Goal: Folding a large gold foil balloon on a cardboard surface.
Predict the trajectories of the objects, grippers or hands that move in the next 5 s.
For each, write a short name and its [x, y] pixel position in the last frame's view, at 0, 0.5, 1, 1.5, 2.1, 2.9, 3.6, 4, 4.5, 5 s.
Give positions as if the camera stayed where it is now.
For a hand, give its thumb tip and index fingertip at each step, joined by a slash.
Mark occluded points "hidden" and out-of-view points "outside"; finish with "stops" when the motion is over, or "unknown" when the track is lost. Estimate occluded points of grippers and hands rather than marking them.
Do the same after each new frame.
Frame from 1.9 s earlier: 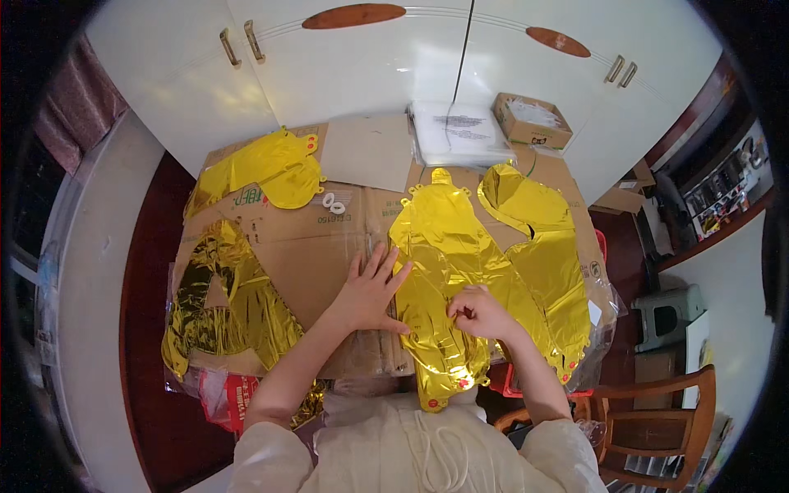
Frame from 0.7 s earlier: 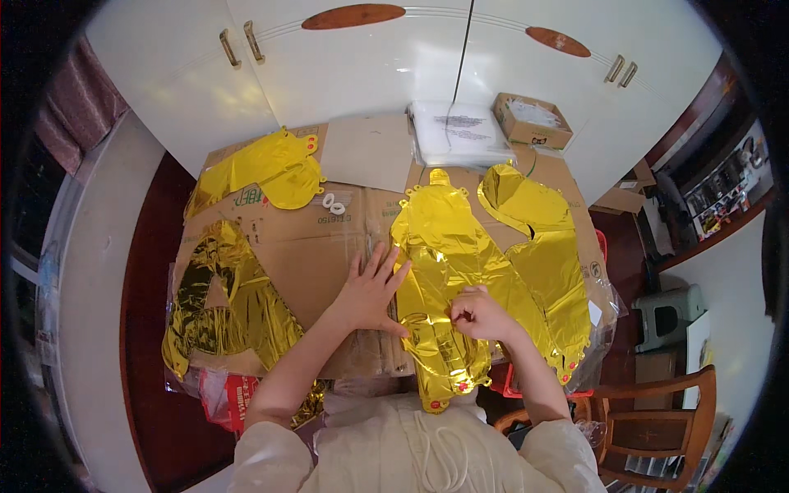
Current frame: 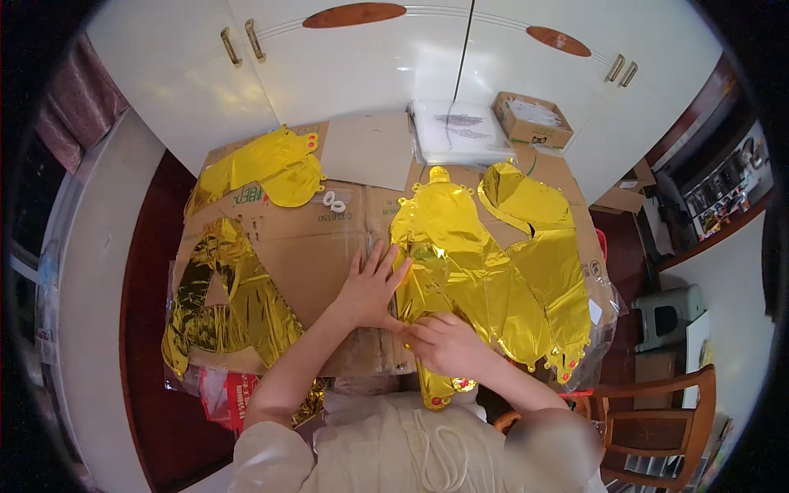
large gold foil balloon: [449, 280] [448, 278] [447, 279] [447, 279] [446, 278] [448, 278] [437, 277] stops
left hand: [403, 330]/[406, 259] [401, 298]/[390, 243] [395, 260]/[387, 226] [392, 256]/[388, 224] [391, 336]/[397, 315] [392, 272]/[386, 233] [401, 316]/[387, 259] [402, 318]/[395, 262] [401, 318]/[400, 266] [402, 320]/[400, 270]
right hand: [423, 349]/[411, 339] [423, 363]/[416, 351] [421, 370]/[412, 357] [417, 358]/[406, 345] [418, 362]/[407, 349] [419, 361]/[404, 347] [456, 295]/[454, 267] [448, 295]/[449, 267] [447, 284]/[457, 261] [445, 272]/[453, 249]

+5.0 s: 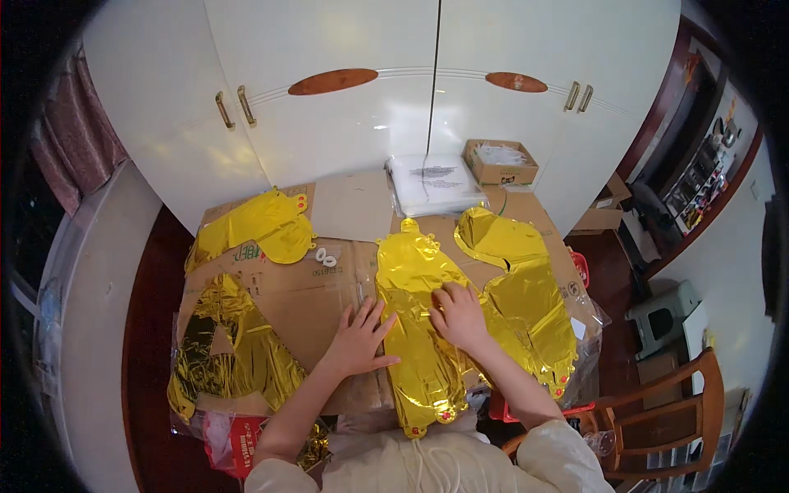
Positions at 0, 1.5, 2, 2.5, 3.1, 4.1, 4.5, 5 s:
left hand: [397, 359]/[392, 314] [405, 367]/[401, 323] [390, 353]/[385, 309] [385, 351]/[377, 301] [408, 348]/[407, 303] [433, 328]/[425, 325] [412, 329]/[408, 334] [416, 345]/[399, 351]
right hand: [433, 312]/[438, 291] [409, 244]/[408, 239] [393, 232]/[394, 219] [433, 325]/[428, 302] [488, 327]/[508, 310] [438, 362]/[445, 344] [453, 321]/[456, 298] [436, 309]/[435, 281]

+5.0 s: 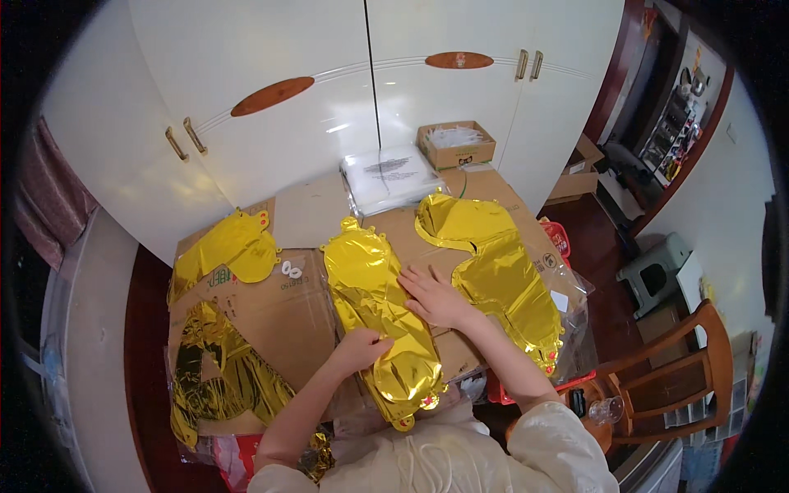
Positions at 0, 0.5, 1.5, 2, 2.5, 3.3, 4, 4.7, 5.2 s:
left hand: [392, 342]/[377, 351] [392, 284]/[396, 264] [398, 281]/[389, 249] [400, 290]/[387, 247] [402, 289]/[392, 252] [413, 321]/[403, 272] [413, 324]/[403, 273] unknown
right hand: [408, 303]/[402, 276] [406, 308]/[401, 282] [423, 382]/[419, 352] [408, 394]/[402, 364] [408, 394]/[399, 368] [411, 397]/[401, 372] [438, 346]/[427, 337] [447, 349]/[433, 337] [416, 363]/[413, 330]

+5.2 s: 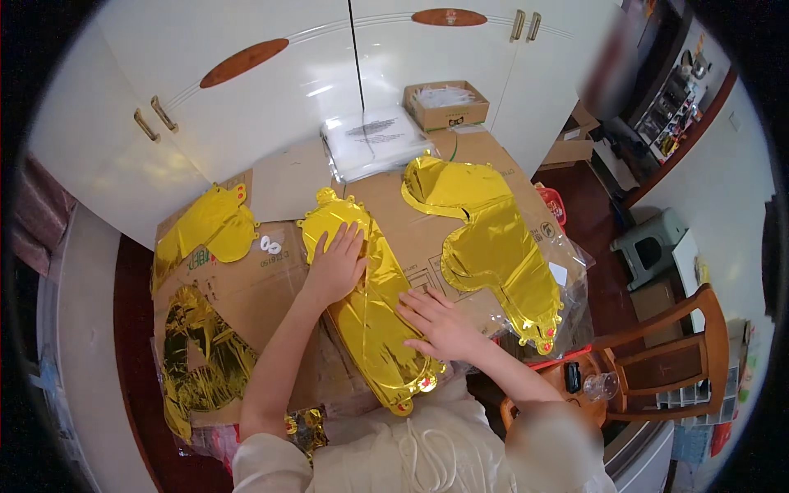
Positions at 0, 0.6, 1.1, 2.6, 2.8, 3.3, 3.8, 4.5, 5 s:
left hand: [368, 262]/[359, 231] [373, 270]/[359, 232] [388, 268]/[386, 244] [388, 267]/[369, 215] [389, 271]/[370, 215] unknown

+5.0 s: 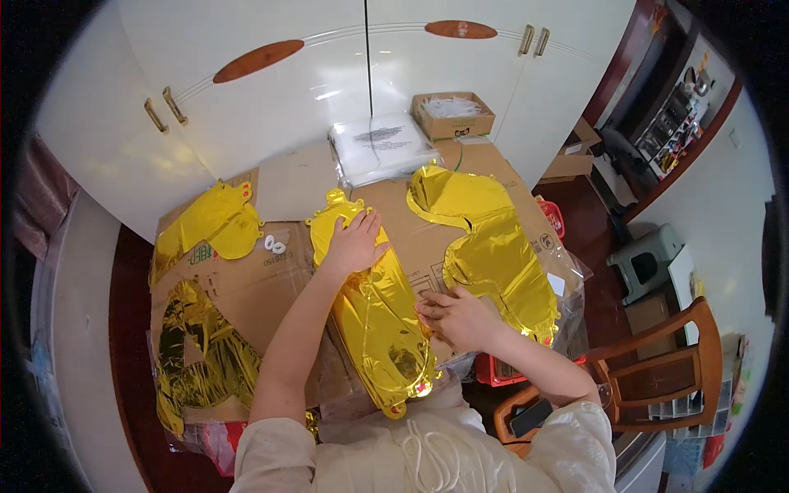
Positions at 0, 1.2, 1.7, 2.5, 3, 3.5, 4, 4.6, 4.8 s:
large gold foil balloon: [371, 296] [372, 302] [378, 309] [380, 316] [379, 310] stops
left hand: [388, 244]/[376, 214] [351, 357]/[344, 319] [350, 401]/[358, 361] [368, 417]/[380, 413] [370, 415]/[378, 413] [366, 413]/[368, 404] [397, 402]/[410, 393] [350, 399]/[358, 362] [355, 400]/[365, 363]
right hand: [438, 332]/[426, 318] [412, 324]/[401, 296] [445, 366]/[420, 336] [438, 387]/[427, 389] [435, 397]/[433, 397] [422, 341]/[413, 309] [397, 327]/[385, 291] [442, 367]/[417, 342] [444, 371]/[419, 351]

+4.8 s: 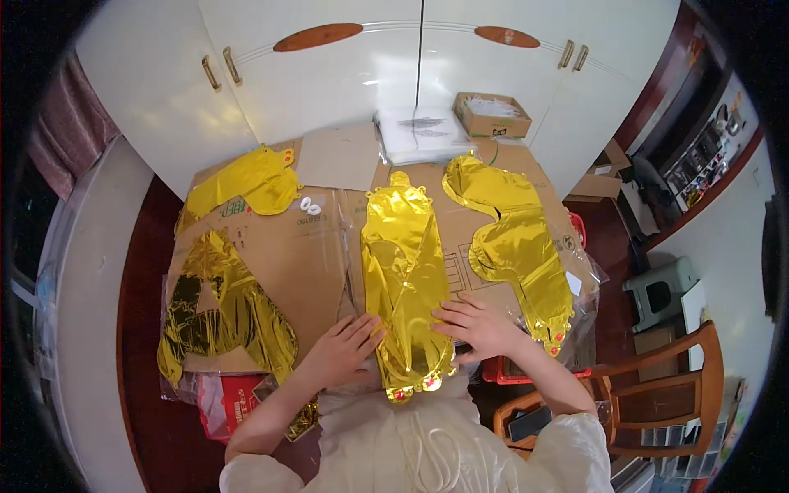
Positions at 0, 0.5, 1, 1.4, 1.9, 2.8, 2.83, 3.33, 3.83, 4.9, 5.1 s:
large gold foil balloon: [406, 280] [405, 296] [403, 299] [402, 300] [403, 301] [401, 302] [401, 303] [398, 292] [394, 279] stops
left hand: [365, 369]/[381, 331] [374, 364]/[385, 351] [382, 363]/[390, 351] [381, 362]/[389, 352] [373, 360]/[376, 349] [375, 364]/[378, 358] [375, 363]/[378, 358] [373, 357]/[376, 348] [373, 348]/[363, 332] [374, 345]/[369, 343] [374, 345]/[369, 344]
right hand: [457, 352]/[437, 327] [457, 345]/[447, 339] [457, 343]/[449, 338] [459, 340]/[446, 336] [459, 345]/[443, 339] [459, 341]/[449, 336] [458, 341]/[450, 335] [456, 334]/[450, 328] [449, 325]/[451, 313] [447, 321]/[446, 317] [446, 323]/[445, 316]

